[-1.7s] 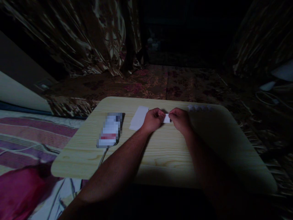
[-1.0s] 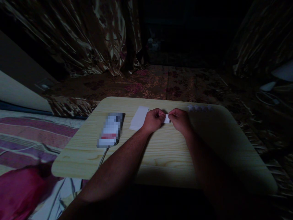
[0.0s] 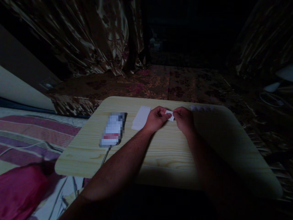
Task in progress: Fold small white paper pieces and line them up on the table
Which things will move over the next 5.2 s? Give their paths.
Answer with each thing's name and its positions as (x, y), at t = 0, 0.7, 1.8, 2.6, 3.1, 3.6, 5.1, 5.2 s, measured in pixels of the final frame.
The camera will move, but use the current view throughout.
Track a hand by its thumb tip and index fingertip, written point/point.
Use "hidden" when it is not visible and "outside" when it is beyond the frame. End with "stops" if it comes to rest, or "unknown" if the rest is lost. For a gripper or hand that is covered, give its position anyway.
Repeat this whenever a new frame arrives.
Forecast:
left hand: (171, 115)/(168, 113) (170, 116)/(169, 113) (170, 116)/(171, 112) (170, 117)/(171, 111) (168, 114)/(169, 110) (166, 113)/(167, 109) stops

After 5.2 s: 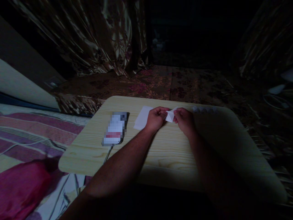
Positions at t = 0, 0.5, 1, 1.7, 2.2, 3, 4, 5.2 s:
right hand: (174, 111)/(174, 114) (173, 112)/(174, 112) (172, 113)/(173, 109) (175, 115)/(173, 115) (177, 114)/(174, 112) (174, 115)/(174, 108) (169, 117)/(171, 119) (171, 116)/(171, 117)

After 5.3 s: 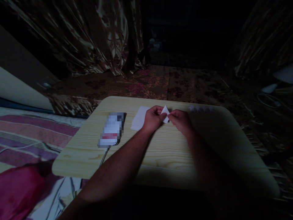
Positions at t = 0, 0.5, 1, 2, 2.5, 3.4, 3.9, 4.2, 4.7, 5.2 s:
small white folded paper: (165, 114) (166, 114) (165, 116) (163, 120) (163, 121) (166, 116) (169, 113) (169, 113) (167, 115) (162, 112)
left hand: (168, 114)/(165, 111) (167, 113)/(164, 114) (167, 112)/(164, 114) (165, 111)/(162, 112) (164, 110)/(162, 112) (167, 112)/(164, 114) (168, 113)/(165, 116) (168, 114)/(166, 117) (168, 115)/(165, 115) (162, 111)/(156, 112)
right hand: (168, 116)/(169, 117) (169, 115)/(170, 117) (168, 116)/(169, 118) (166, 119)/(167, 121) (166, 120)/(167, 122) (169, 116)/(170, 118) (172, 113)/(173, 116) (172, 113)/(172, 116) (169, 114)/(170, 117) (165, 117)/(169, 108)

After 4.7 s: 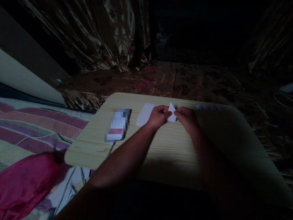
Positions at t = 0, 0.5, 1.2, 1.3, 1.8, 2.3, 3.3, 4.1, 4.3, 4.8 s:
small white folded paper: (172, 113) (168, 109) (168, 109) (168, 109) (173, 112) (174, 114) (175, 111) (174, 114) stops
left hand: (173, 113)/(170, 113) (168, 109)/(162, 109) (169, 110)/(163, 102) (169, 110)/(164, 102) (170, 111)/(169, 109) (171, 112)/(171, 112) (171, 110)/(170, 110) (173, 111)/(173, 110) (172, 111)/(172, 110) (174, 114)/(170, 110)
right hand: (174, 112)/(175, 114) (170, 115)/(174, 106) (170, 114)/(172, 107) (172, 112)/(173, 107) (177, 108)/(177, 108) (175, 110)/(179, 109) (178, 108)/(177, 105) (179, 112)/(176, 109) (181, 112)/(179, 111) (178, 112)/(178, 106)

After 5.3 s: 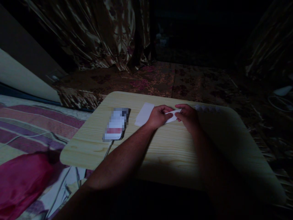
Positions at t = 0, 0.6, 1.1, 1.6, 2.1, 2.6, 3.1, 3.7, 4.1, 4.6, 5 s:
left hand: (174, 116)/(172, 112) (175, 116)/(173, 113) (175, 117)/(173, 113) (176, 117)/(173, 113) (175, 116)/(172, 113) (175, 116)/(172, 112) (174, 113)/(172, 113) stops
right hand: (176, 113)/(176, 107) (175, 113)/(176, 113) (176, 114)/(176, 113) (176, 113)/(176, 114) (177, 111)/(177, 112) (179, 108)/(178, 111) (183, 106)/(180, 109) (178, 109)/(178, 111) (176, 111)/(177, 113) (176, 112)/(176, 113) (174, 113)/(176, 116)

